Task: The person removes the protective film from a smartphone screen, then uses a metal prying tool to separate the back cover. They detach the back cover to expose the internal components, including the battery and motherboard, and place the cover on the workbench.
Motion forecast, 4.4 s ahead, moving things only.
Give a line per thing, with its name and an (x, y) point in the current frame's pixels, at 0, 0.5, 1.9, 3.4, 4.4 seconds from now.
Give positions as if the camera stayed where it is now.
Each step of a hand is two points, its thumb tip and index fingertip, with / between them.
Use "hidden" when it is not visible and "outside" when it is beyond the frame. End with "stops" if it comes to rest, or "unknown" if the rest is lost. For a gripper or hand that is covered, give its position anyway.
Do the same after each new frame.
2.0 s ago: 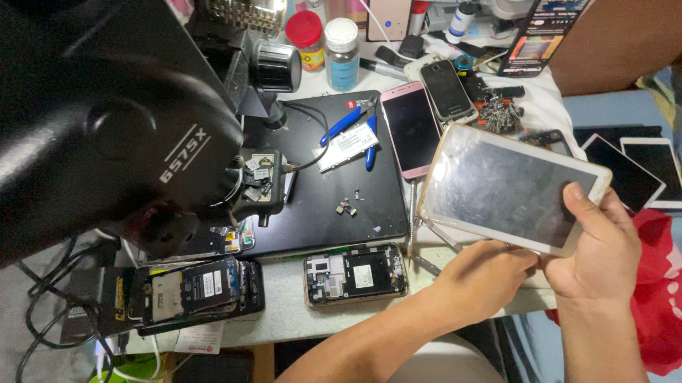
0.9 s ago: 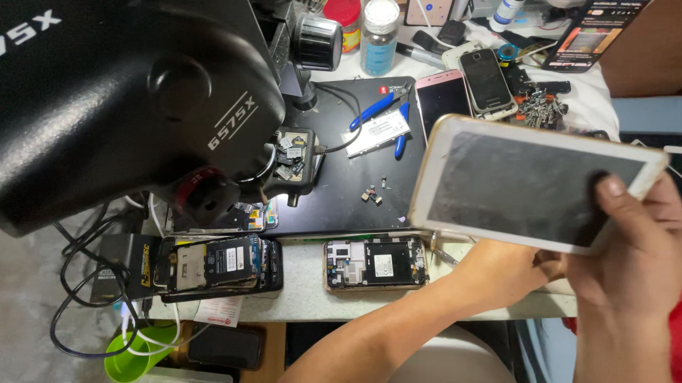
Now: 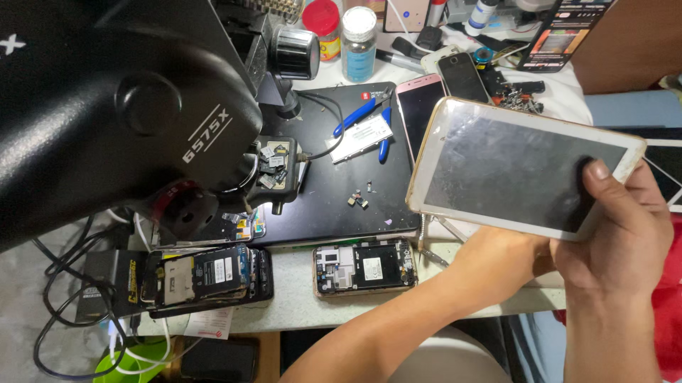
white and gold tablet: (524, 169) (515, 171) (484, 208) (483, 209) (471, 208)
clear protective film: (524, 169) (515, 171) (484, 208) (483, 209) (471, 208)
left hand: (543, 261)/(550, 255) (539, 252)/(548, 239) (396, 230)/(390, 215) (375, 217)/(370, 218) (406, 238)/(414, 217)
right hand: (595, 168)/(599, 145) (582, 167)/(589, 157) (540, 205)/(546, 181) (538, 215)/(561, 194) (518, 206)/(532, 177)

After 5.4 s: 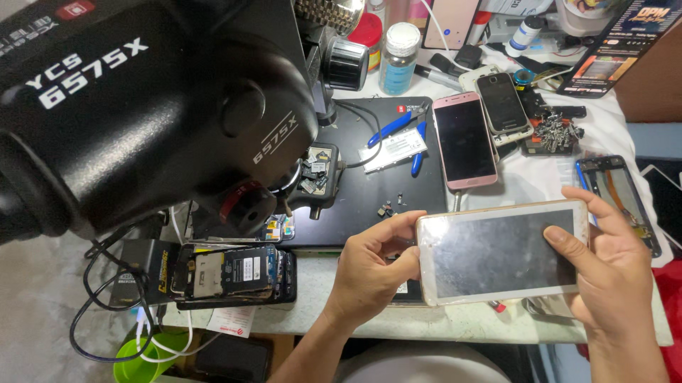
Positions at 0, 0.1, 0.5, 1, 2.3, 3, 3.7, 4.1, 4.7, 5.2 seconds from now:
white and gold tablet: (503, 253) (502, 253) (502, 256) (495, 261) (502, 240) (464, 265) (426, 242) (419, 210) (442, 207) (456, 204)
clear protective film: (503, 253) (502, 253) (502, 256) (495, 261) (512, 256) (466, 281) (479, 285) (547, 262) (568, 280) (524, 299)
left hand: (423, 249)/(429, 218) (423, 248)/(430, 221) (422, 250)/(422, 238) (430, 248)/(421, 240) (471, 306)/(474, 300) (435, 256)/(419, 233) (391, 227)/(403, 228) (386, 207)/(397, 221) (405, 215)/(417, 220) (424, 217)/(431, 225)
right hand: (548, 235)/(565, 191) (547, 234)/(563, 191) (545, 238)/(566, 194) (537, 240)/(558, 196) (553, 228)/(586, 196) (508, 250)/(505, 240) (525, 267)/(519, 258) (645, 268)/(641, 259) (656, 285)/(665, 263) (500, 298)/(522, 264)

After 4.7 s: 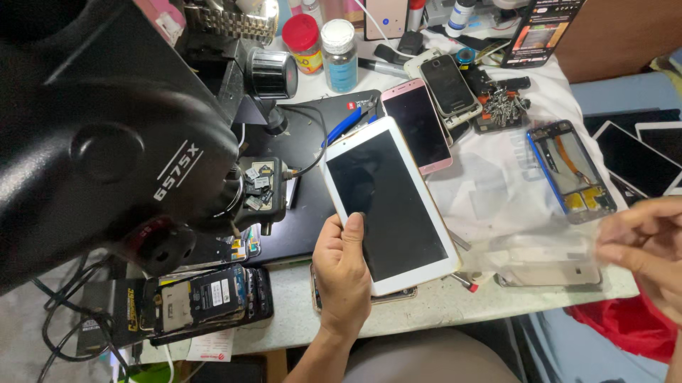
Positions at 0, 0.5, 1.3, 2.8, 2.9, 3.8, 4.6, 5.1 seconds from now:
white and gold tablet: (390, 206) (401, 202) (435, 225) (413, 201) (395, 193) (395, 206) (406, 214) (406, 216)
clear protective film: (533, 255) (483, 285) (458, 350) (417, 354) (405, 362) (529, 227) (536, 238) (503, 242)
left hand: (354, 220)/(369, 222) (371, 220)/(381, 226) (401, 219)/(413, 231) (426, 214)/(450, 213) (415, 213)/(437, 210) (408, 228)/(442, 221) (418, 223)/(441, 229) (405, 212)/(436, 227)
right hand: (612, 249)/(617, 226) (461, 287)/(478, 250) (494, 318)/(480, 312) (440, 316)/(466, 327) (437, 321)/(465, 331) (600, 233)/(612, 225) (626, 232)/(627, 221) (502, 273)/(504, 258)

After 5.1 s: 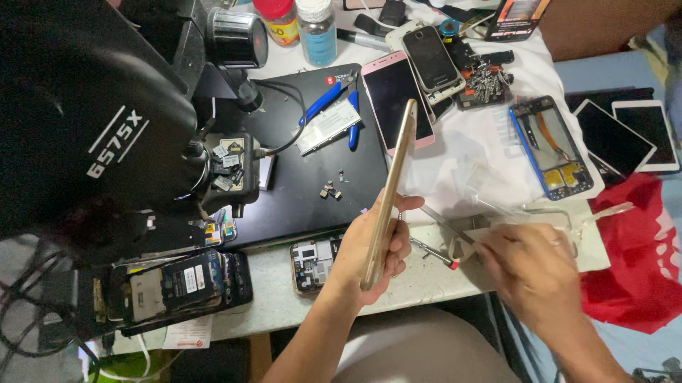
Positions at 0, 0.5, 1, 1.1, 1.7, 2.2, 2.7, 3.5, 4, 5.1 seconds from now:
white and gold tablet: (389, 195) (386, 196) (376, 193) (372, 195) (396, 200) (386, 201) (389, 204) (372, 244) (373, 246) (382, 271)
curved metal tweezers: (450, 227) (447, 231) (499, 202) (493, 201) (483, 230) stops
left hand: (387, 190)/(420, 206) (378, 190)/(416, 207) (391, 217)/(422, 205) (388, 223)/(420, 211) (380, 198)/(417, 215) (400, 218)/(414, 238) (394, 223)/(427, 229) (314, 217)/(411, 212) (315, 227)/(395, 205) (361, 238)/(417, 255)
right hand: (485, 252)/(487, 237) (459, 247)/(459, 226) (509, 215)/(512, 202) (511, 216)/(514, 204) (399, 299)/(405, 246) (370, 291)/(368, 240) (366, 288)/(366, 240) (414, 306)/(398, 287) (409, 311)/(391, 295) (360, 273)/(365, 197)

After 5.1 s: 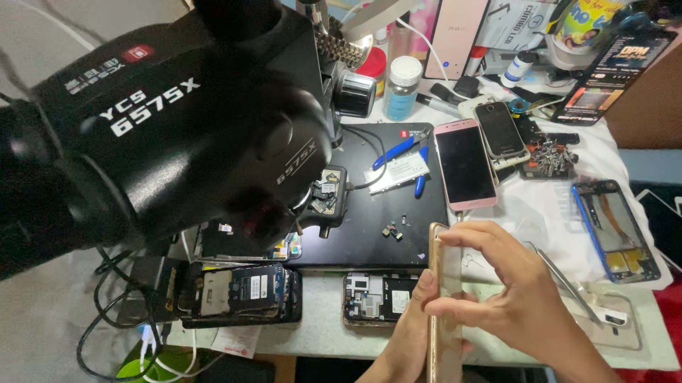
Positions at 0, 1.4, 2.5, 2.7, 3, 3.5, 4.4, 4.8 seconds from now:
white and gold tablet: (445, 309) (411, 304) (408, 302) (409, 302) (410, 302) (413, 306) (419, 318) (422, 321)
curved metal tweezers: (565, 283) (571, 268) (502, 305) (553, 304) (575, 267) (583, 276) (552, 253) (552, 253)
red-capped precision screwdriver: (488, 307) (488, 307) (498, 310) (550, 309) (573, 272) (580, 278) (569, 281) (569, 281)
left hand: (423, 274)/(472, 300) (376, 260)/(435, 259) (371, 259)/(431, 256) (371, 258)/(430, 257) (373, 257)/(433, 255) (379, 261)/(439, 264) (389, 272)/(447, 277) (392, 276)/(445, 274)
right hand: (432, 305)/(447, 236) (562, 272)/(564, 255) (501, 321)/(500, 303) (543, 318)/(542, 301) (568, 284)/(579, 270) (562, 282)/(579, 267) (465, 272)/(453, 250) (474, 272)/(457, 248)

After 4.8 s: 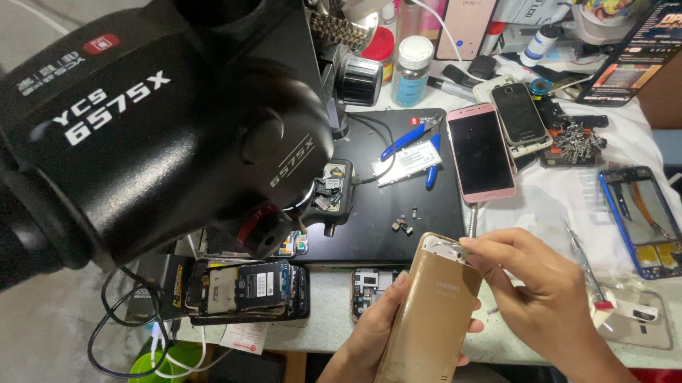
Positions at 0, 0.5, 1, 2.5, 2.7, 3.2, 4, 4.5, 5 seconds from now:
white and gold tablet: (432, 316) (432, 319) (433, 320) (435, 322) (435, 322) (441, 322) (435, 328) (443, 329) (444, 324)
small metal prying blade: (460, 248) (459, 250) (461, 249) (473, 249) (474, 249) (475, 254) (475, 254) (480, 259) (479, 249)
left hand: (400, 269)/(456, 267) (410, 276)/(460, 282) (423, 279)/(455, 291) (418, 274)/(465, 290) (418, 273)/(462, 285) (429, 283)/(458, 304) (439, 283)/(464, 317) (442, 282)/(479, 300) (430, 277)/(473, 294)
right hand: (486, 266)/(469, 241) (487, 271)/(469, 245) (501, 269)/(470, 245) (502, 262)/(485, 244) (499, 258)/(486, 245) (513, 270)/(489, 250) (495, 260)/(487, 253) (495, 267)/(486, 257) (508, 258)/(493, 242)

